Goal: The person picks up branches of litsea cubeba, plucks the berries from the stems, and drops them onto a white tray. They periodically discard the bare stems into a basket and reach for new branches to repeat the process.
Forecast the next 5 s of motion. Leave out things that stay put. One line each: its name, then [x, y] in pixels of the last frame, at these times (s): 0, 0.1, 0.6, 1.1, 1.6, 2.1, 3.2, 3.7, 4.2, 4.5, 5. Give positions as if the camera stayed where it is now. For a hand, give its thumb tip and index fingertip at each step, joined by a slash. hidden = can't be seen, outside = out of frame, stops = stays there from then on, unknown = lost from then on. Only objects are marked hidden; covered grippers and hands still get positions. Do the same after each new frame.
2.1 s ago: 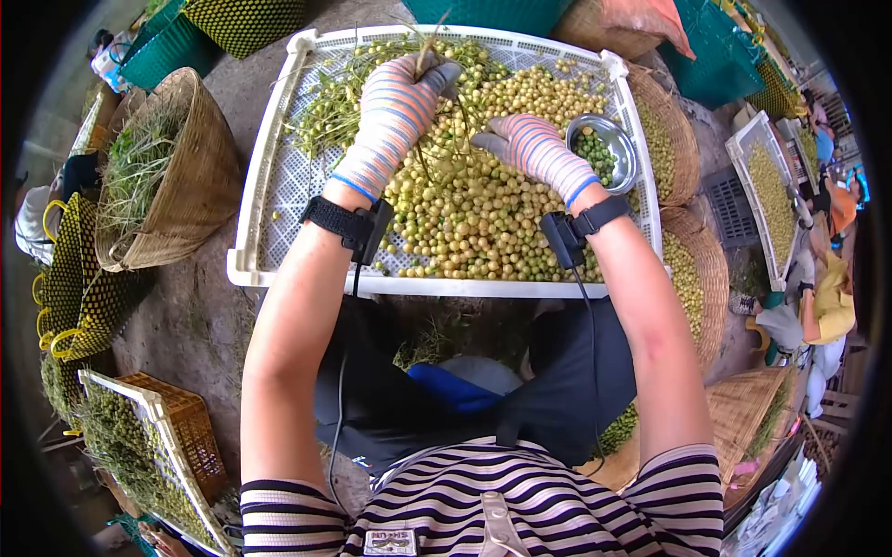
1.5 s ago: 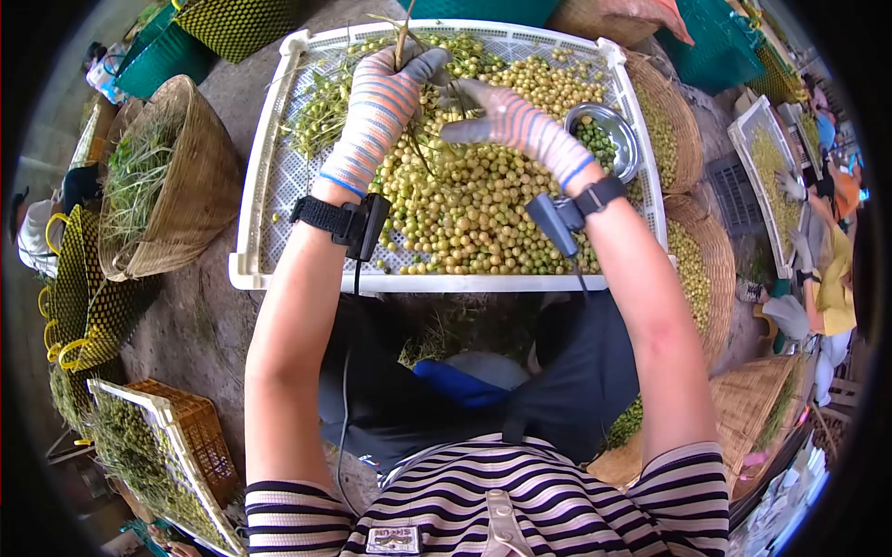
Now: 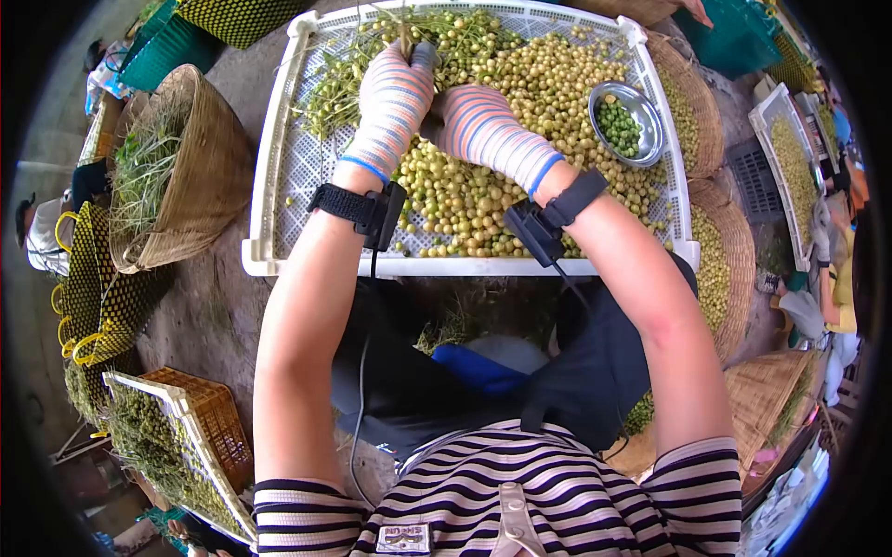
bunch of litsea cubeba branches: [413, 67] [404, 68] [397, 57] [408, 71] [441, 89] [435, 90] [378, 66] [401, 71] [402, 58] [381, 54] [376, 59]
left hand: [420, 50]/[414, 59] [406, 44]/[413, 54] [419, 17]/[433, 32] [439, 36]/[448, 47] [483, 69]/[477, 78] [466, 62]/[467, 77] [402, 24]/[413, 37] [438, 47]/[438, 51] [399, 22]/[402, 37] [371, 14]/[380, 34] [396, 50]/[373, 53]
right hand: [420, 127]/[439, 124] [427, 122]/[449, 124] [476, 95]/[475, 51] [458, 123]/[481, 109] [465, 108]/[479, 93] [486, 108]/[498, 99] [506, 103]/[520, 103] [423, 123]/[432, 115] [455, 121]/[459, 98] [469, 112]/[480, 96] [424, 123]/[424, 75]

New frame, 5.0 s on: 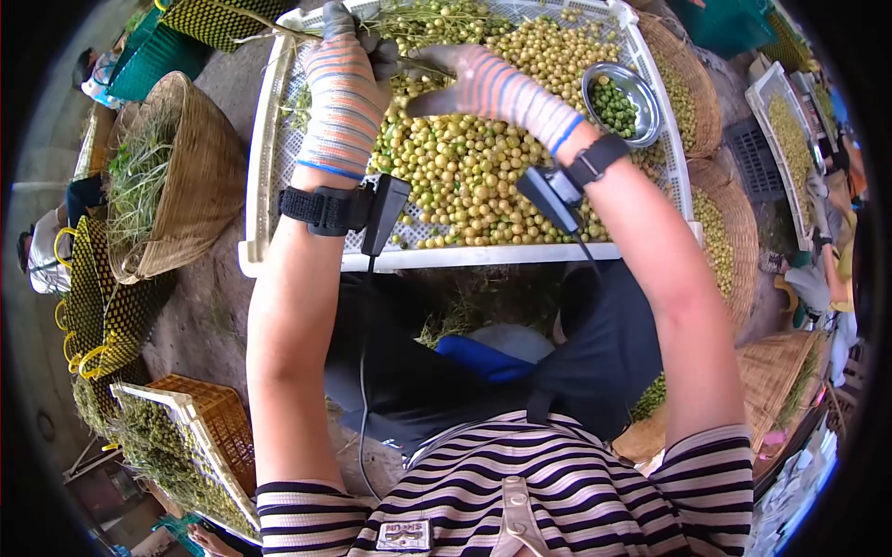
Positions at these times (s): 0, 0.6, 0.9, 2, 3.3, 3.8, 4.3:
bunch of litsea cubeba branches: [360, 50] [358, 53] [345, 59] [329, 70] [199, 303] hidden hidden
bunch of litsea cubeba branches: hidden hidden hidden hidden hidden [336, 95] [360, 111]
left hand: [379, 40]/[356, 45] [346, 23]/[354, 41] [326, 30]/[338, 34] [283, 42]/[309, 51] [211, 298]/[222, 308] [351, 373]/[344, 362] [297, 377]/[292, 358]
right hand: [412, 112]/[411, 64] [462, 104]/[480, 88] [464, 96]/[464, 68] [463, 100]/[463, 87] [479, 136]/[475, 106] [372, 92]/[353, 80] [388, 102]/[364, 86]

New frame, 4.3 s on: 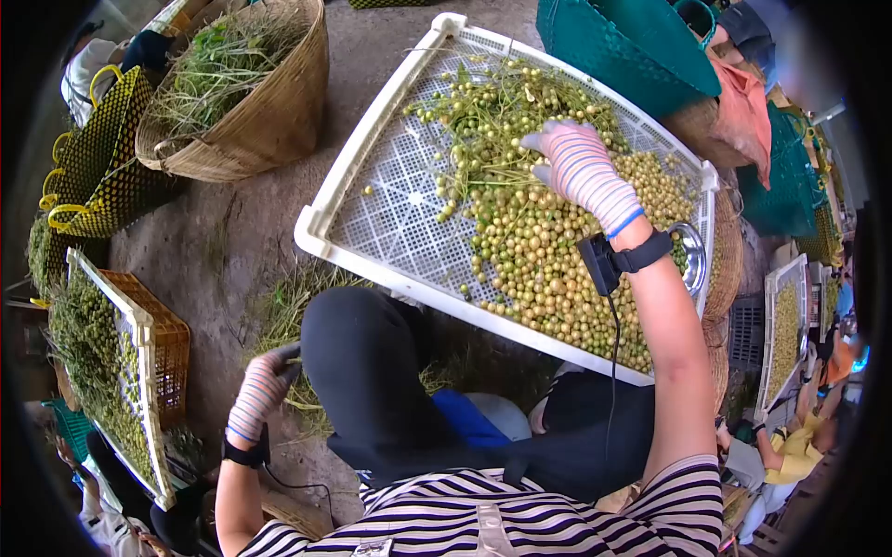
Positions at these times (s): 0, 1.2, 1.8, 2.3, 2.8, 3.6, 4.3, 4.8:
bunch of litsea cubeba branches: [509, 164] [457, 144] [449, 160] [418, 128] [462, 143] [438, 113] [520, 136] [510, 121]
left hand: [299, 370]/[303, 348] [466, 133]/[464, 138] [453, 145]/[454, 142] [434, 116]/[437, 126] [482, 132]/[481, 141] [432, 90]/[439, 88] [558, 143]/[553, 143] [539, 116]/[534, 120]
right hand: [539, 174]/[524, 145] [461, 176]/[452, 168] [468, 183]/[468, 179] [475, 179]/[482, 120] [490, 183]/[491, 170] [537, 138]/[534, 134] [525, 170]/[535, 164] [533, 160]/[545, 152]

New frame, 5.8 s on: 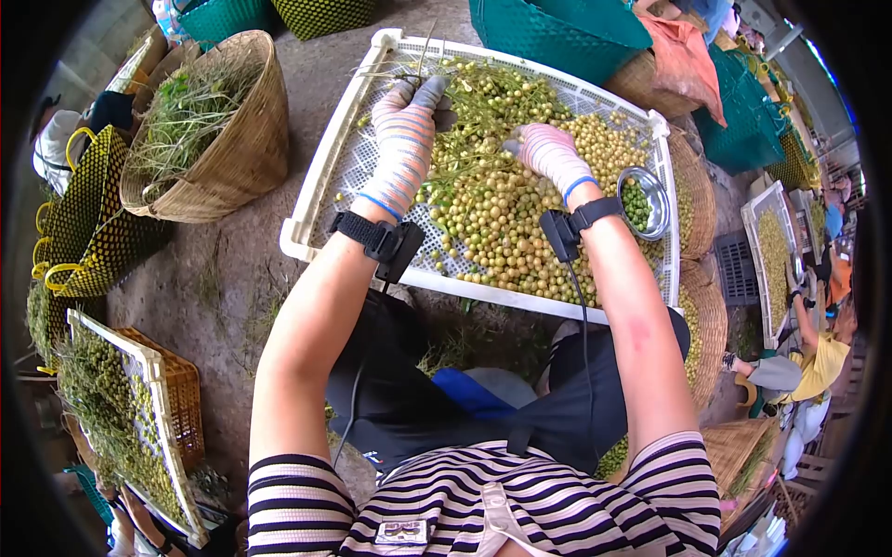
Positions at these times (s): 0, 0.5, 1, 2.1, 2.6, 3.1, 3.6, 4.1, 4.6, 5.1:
bunch of litsea cubeba branches: [426, 95] [427, 91] [397, 96] [456, 111] [376, 89] [420, 120] [444, 112] [467, 142] [455, 125] [454, 128]
left hand: [441, 81]/[444, 81] [438, 74]/[442, 80] [395, 78]/[398, 82] [477, 105]/[477, 106] [390, 68]/[389, 72] [448, 118]/[438, 133] [463, 98]/[460, 105] [489, 143]/[480, 143] [477, 112]/[472, 115] [474, 105]/[470, 110]
right hand: [503, 136]/[524, 139] [468, 137]/[473, 96] [488, 147]/[511, 155] [471, 138]/[462, 129] [508, 157]/[516, 155] [470, 127]/[471, 119] [472, 157]/[468, 156] [483, 185]/[468, 164] [485, 179]/[478, 170] [495, 168]/[483, 162]

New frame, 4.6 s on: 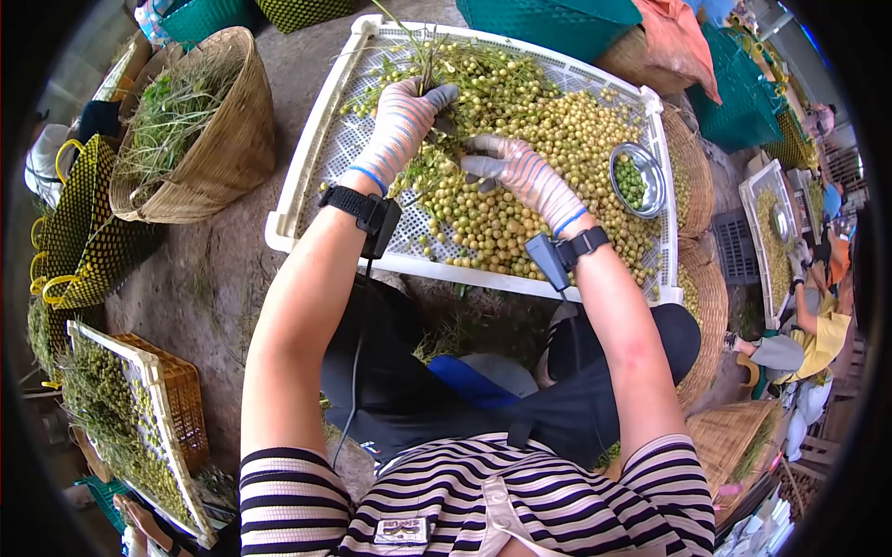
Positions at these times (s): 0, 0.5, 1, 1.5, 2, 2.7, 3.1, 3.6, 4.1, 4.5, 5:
bunch of litsea cubeba branches: [433, 106] [433, 108] [433, 103] [456, 113] [447, 121] [441, 119] [439, 119] [444, 118] [431, 113] [455, 118] [465, 140]
left hand: [456, 91]/[451, 95] [452, 84]/[449, 89] [449, 81]/[445, 86] [457, 90]/[465, 101] [453, 91]/[461, 104] [453, 93]/[457, 101] [456, 93]/[460, 102] [458, 98]/[460, 103] [451, 88]/[453, 94] [479, 101]/[477, 104] [478, 121]/[463, 141]
right hand: [467, 159]/[460, 150] [476, 147]/[465, 142] [483, 156]/[489, 164] [488, 139]/[476, 121] [487, 143]/[475, 137] [500, 149]/[484, 146] [514, 132]/[498, 140] [522, 137]/[515, 142] [494, 167]/[489, 173] [479, 146]/[488, 141] [464, 153]/[486, 145]

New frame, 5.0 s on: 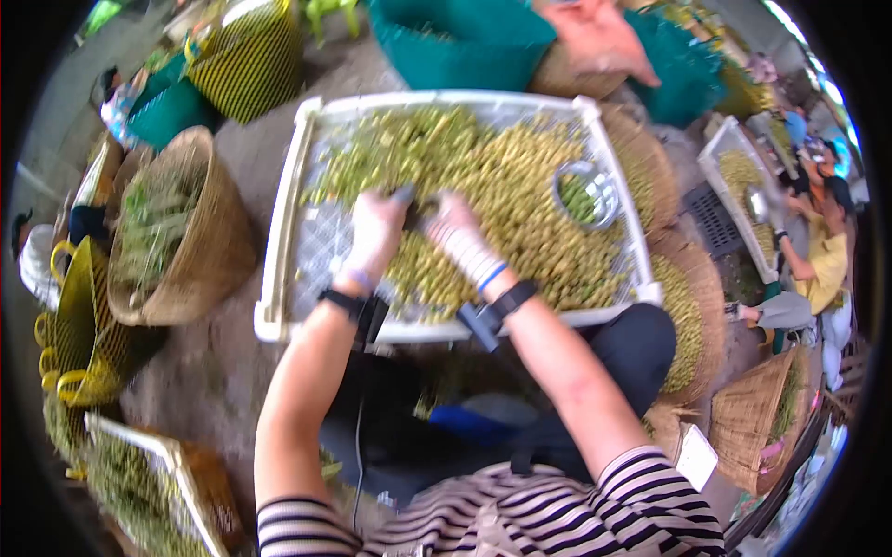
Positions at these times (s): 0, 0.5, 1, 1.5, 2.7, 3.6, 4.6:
bunch of litsea cubeba branches: [404, 209] [422, 211] [440, 213] [447, 204] [444, 209] stops
left hand: [409, 191]/[403, 211] [432, 205]/[427, 200] [448, 200]/[449, 201] [457, 193]/[461, 190] [457, 193]/[459, 191] [467, 206]/[464, 200] [472, 219]/[469, 207]
right hand: [406, 222]/[427, 207] [440, 212]/[439, 222] [479, 228]/[474, 220] [500, 200]/[478, 222] [482, 222]/[460, 223] [483, 216]/[474, 214] [489, 213]/[486, 208]

